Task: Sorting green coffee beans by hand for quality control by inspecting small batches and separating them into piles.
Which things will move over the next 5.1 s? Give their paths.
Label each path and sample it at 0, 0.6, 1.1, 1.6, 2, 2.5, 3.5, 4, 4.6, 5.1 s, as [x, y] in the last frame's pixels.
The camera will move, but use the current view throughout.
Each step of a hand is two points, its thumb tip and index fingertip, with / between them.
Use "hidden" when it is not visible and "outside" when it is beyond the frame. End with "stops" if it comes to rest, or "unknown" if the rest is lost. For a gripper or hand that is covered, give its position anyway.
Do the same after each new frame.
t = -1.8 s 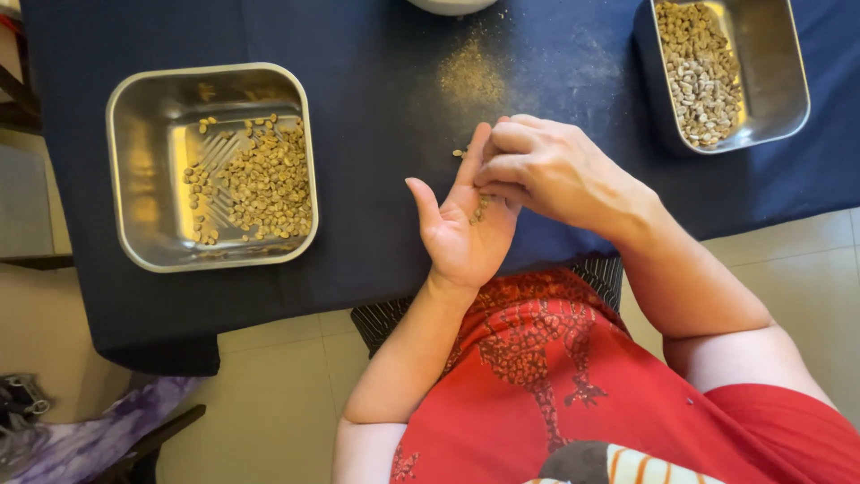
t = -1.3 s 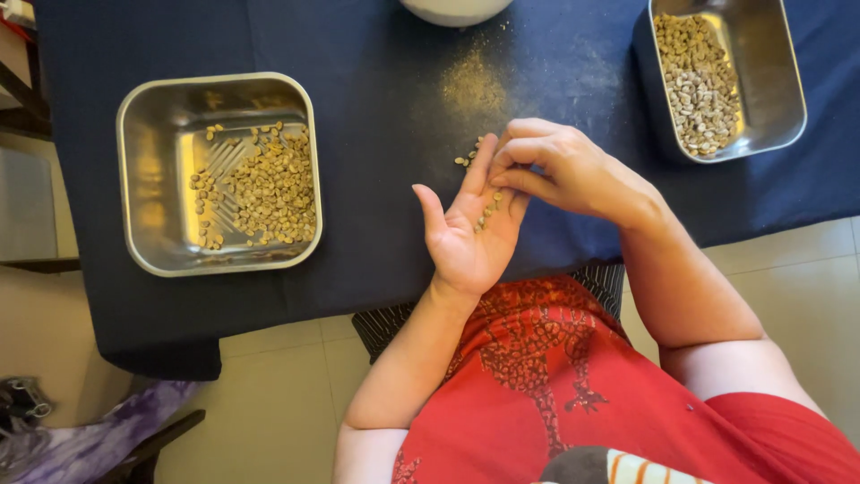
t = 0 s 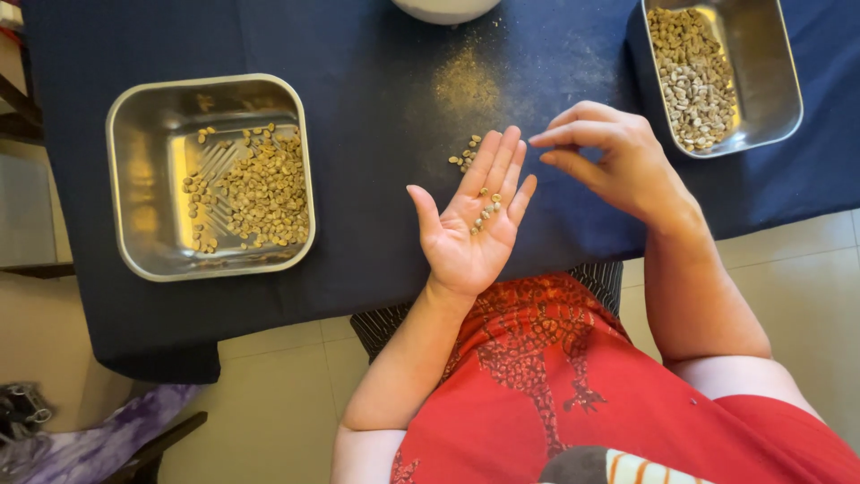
small batch of green coffee beans: hidden hidden [484, 159] [475, 172] [467, 182] [457, 196] [457, 204] [476, 214] [482, 210] [487, 213]
left hand: [404, 186]/[498, 132] [403, 185]/[483, 131] [221, 152]/[269, 172] [331, 135]/[328, 117] [421, 142]/[436, 107] [390, 158]/[455, 101] [396, 172]/[441, 126] [404, 176]/[470, 119] [406, 177]/[484, 119] [416, 181]/[496, 125]
right hand: [542, 155]/[540, 143] [538, 162]/[537, 150] [510, 171]/[488, 139] [510, 188]/[481, 171] [485, 169]/[478, 163] [537, 132]/[513, 122] [498, 181]/[506, 178] [489, 172]/[486, 179] [523, 224]/[517, 211] [496, 235]/[503, 227]

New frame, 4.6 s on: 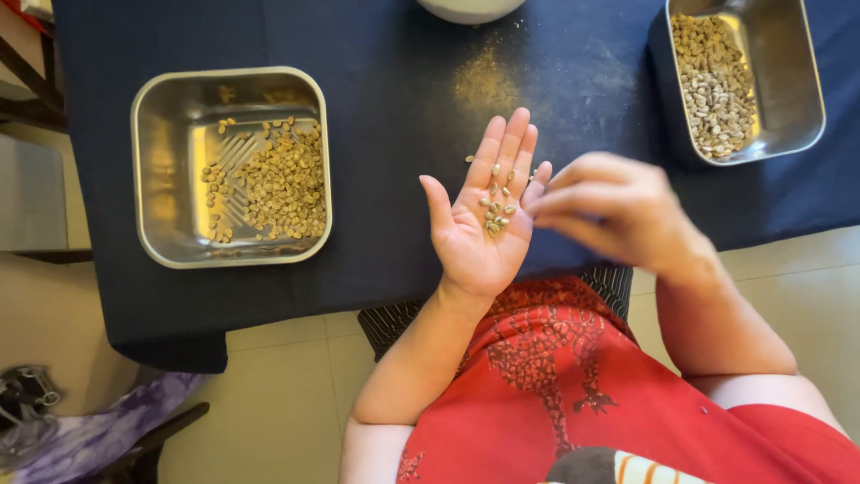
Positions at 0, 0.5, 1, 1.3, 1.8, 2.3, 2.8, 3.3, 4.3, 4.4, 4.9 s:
small batch of green coffee beans: [497, 210] [501, 213] [503, 211] [480, 212] hidden hidden hidden hidden hidden hidden hidden
small batch of green coffee beans: hidden [478, 160] [478, 160] [478, 160] [478, 160] [479, 159] hidden hidden [463, 187] [463, 187] [429, 177]
left hand: [423, 174]/[502, 120] [433, 179]/[513, 126] [433, 178]/[514, 128] [427, 162]/[484, 119] [296, 126]/[304, 162] [369, 121]/[371, 120] [447, 110]/[451, 91] [443, 115]/[466, 85] [410, 147]/[460, 85] [407, 148]/[459, 85] [384, 139]/[419, 95]
right hand: [539, 225]/[533, 211] [511, 235]/[518, 228] [567, 183]/[572, 193] [722, 73]/[713, 68] [518, 178]/[509, 161] [499, 171]/[469, 164] [501, 181]/[506, 188] [496, 155]/[490, 160] [502, 183]/[499, 175] [497, 188]/[495, 182] [512, 180]/[512, 181]

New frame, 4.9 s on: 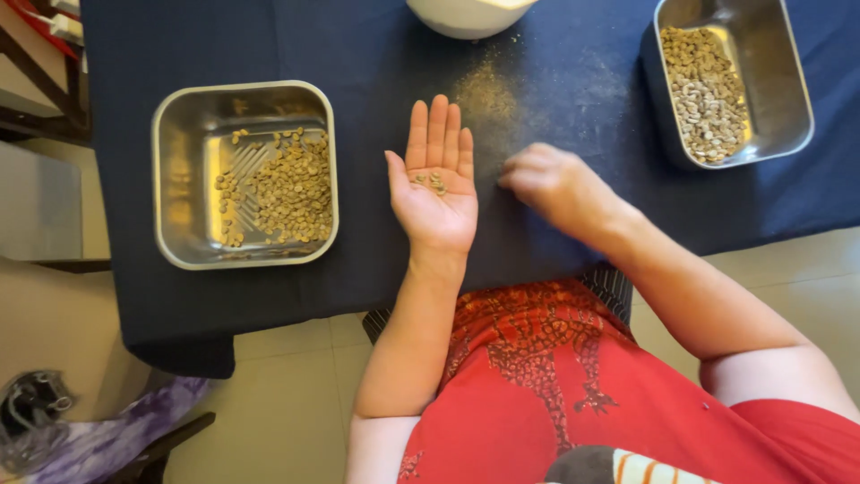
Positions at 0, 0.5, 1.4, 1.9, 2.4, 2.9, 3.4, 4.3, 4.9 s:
white plastic bowl: [469, 16] [469, 16] [469, 16] [469, 16] outside outside [550, 55] [556, 104] [556, 95]
handful of green coffee beans: hidden hidden hidden hidden hidden hidden hidden [525, 98] [561, 61]
left hand: [387, 147]/[421, 106] [397, 143]/[424, 107] [390, 144]/[412, 111] [273, 111]/[296, 161] [347, 114]/[343, 124] [437, 35]/outside [483, 143]/[390, 92] [525, 190]/[463, 134] [525, 170]/[508, 127]
right hand: [510, 185]/[511, 187] [509, 168]/[502, 172] [455, 156]/[450, 156] unknown

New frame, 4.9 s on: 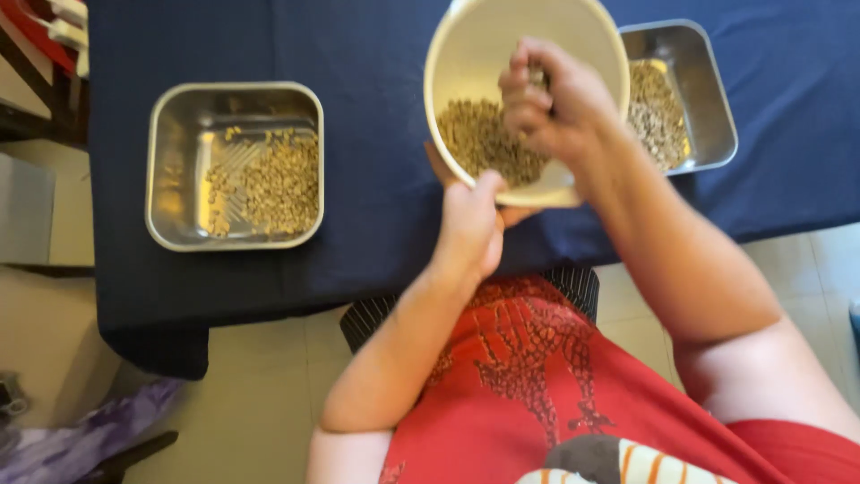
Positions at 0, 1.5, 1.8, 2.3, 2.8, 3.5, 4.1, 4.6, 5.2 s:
white plastic bowl: [527, 97] [462, 45] [480, 53] [499, 60] [521, 74] [549, 95] [479, 54] [424, 51] [424, 51]
handful of green coffee beans: [535, 83] [471, 169] stops
left hand: [504, 178]/[489, 141] [450, 46]/[458, 35] [456, 67]/[412, 25] [471, 80]/[470, 52] [488, 125]/[411, 76] [502, 168]/[430, 113] [439, 60]/[424, 34] [398, 37]/[407, 30] [445, 162]/[456, 125]
right hand: [518, 51]/[529, 63] [452, 51]/[472, 56] [444, 65]/[444, 52] [448, 61]/[458, 62] unknown

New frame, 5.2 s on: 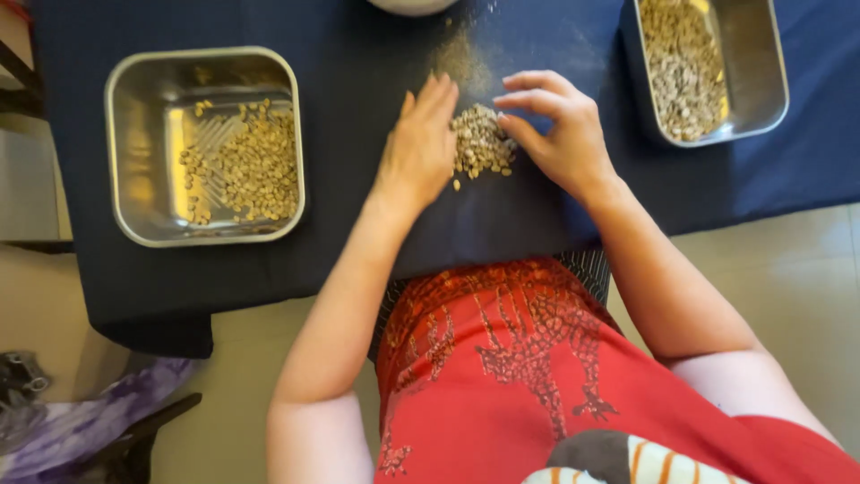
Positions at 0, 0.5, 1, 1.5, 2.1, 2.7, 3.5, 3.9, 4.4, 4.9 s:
left hand: [445, 129]/[457, 85] [449, 144]/[464, 92] [465, 162]/[439, 104] [463, 178]/[459, 122] [444, 185]/[443, 143] [459, 171]/[454, 146] [465, 173]/[458, 149] [467, 156]/[464, 147] [464, 145]/[459, 140] [464, 144]/[459, 140]
right hand: [500, 117]/[498, 103] [448, 29]/[451, 18] [479, 82]/[489, 82] [480, 152]/[470, 135] [475, 142]/[474, 137] [500, 152]/[498, 137] [510, 142]/[518, 128] [634, 91]/[640, 79] [518, 160]/[518, 147] [571, 129]/[567, 132]

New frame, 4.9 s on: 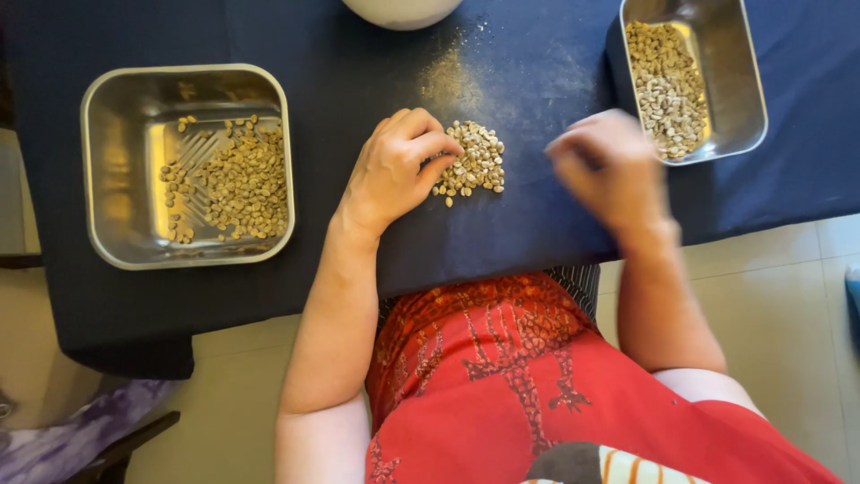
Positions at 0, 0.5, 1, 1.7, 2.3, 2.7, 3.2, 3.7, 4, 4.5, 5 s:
left hand: [456, 157]/[451, 153] [457, 158]/[452, 155] [454, 156]/[450, 153] [449, 148]/[453, 152] [452, 156]/[450, 152] [452, 156]/[450, 152] [449, 148]/[453, 150] [446, 156]/[445, 150] [438, 163]/[441, 155] stops
right hand: [561, 142]/[558, 146] [511, 161]/[507, 153] [500, 166]/[502, 161] [658, 98]/[659, 88] [506, 189]/[508, 169] [501, 183]/[504, 178] [637, 100]/[637, 105] [503, 167]/[504, 165] [492, 180]/[493, 174] [485, 176]/[486, 170] [600, 117]/[612, 100]

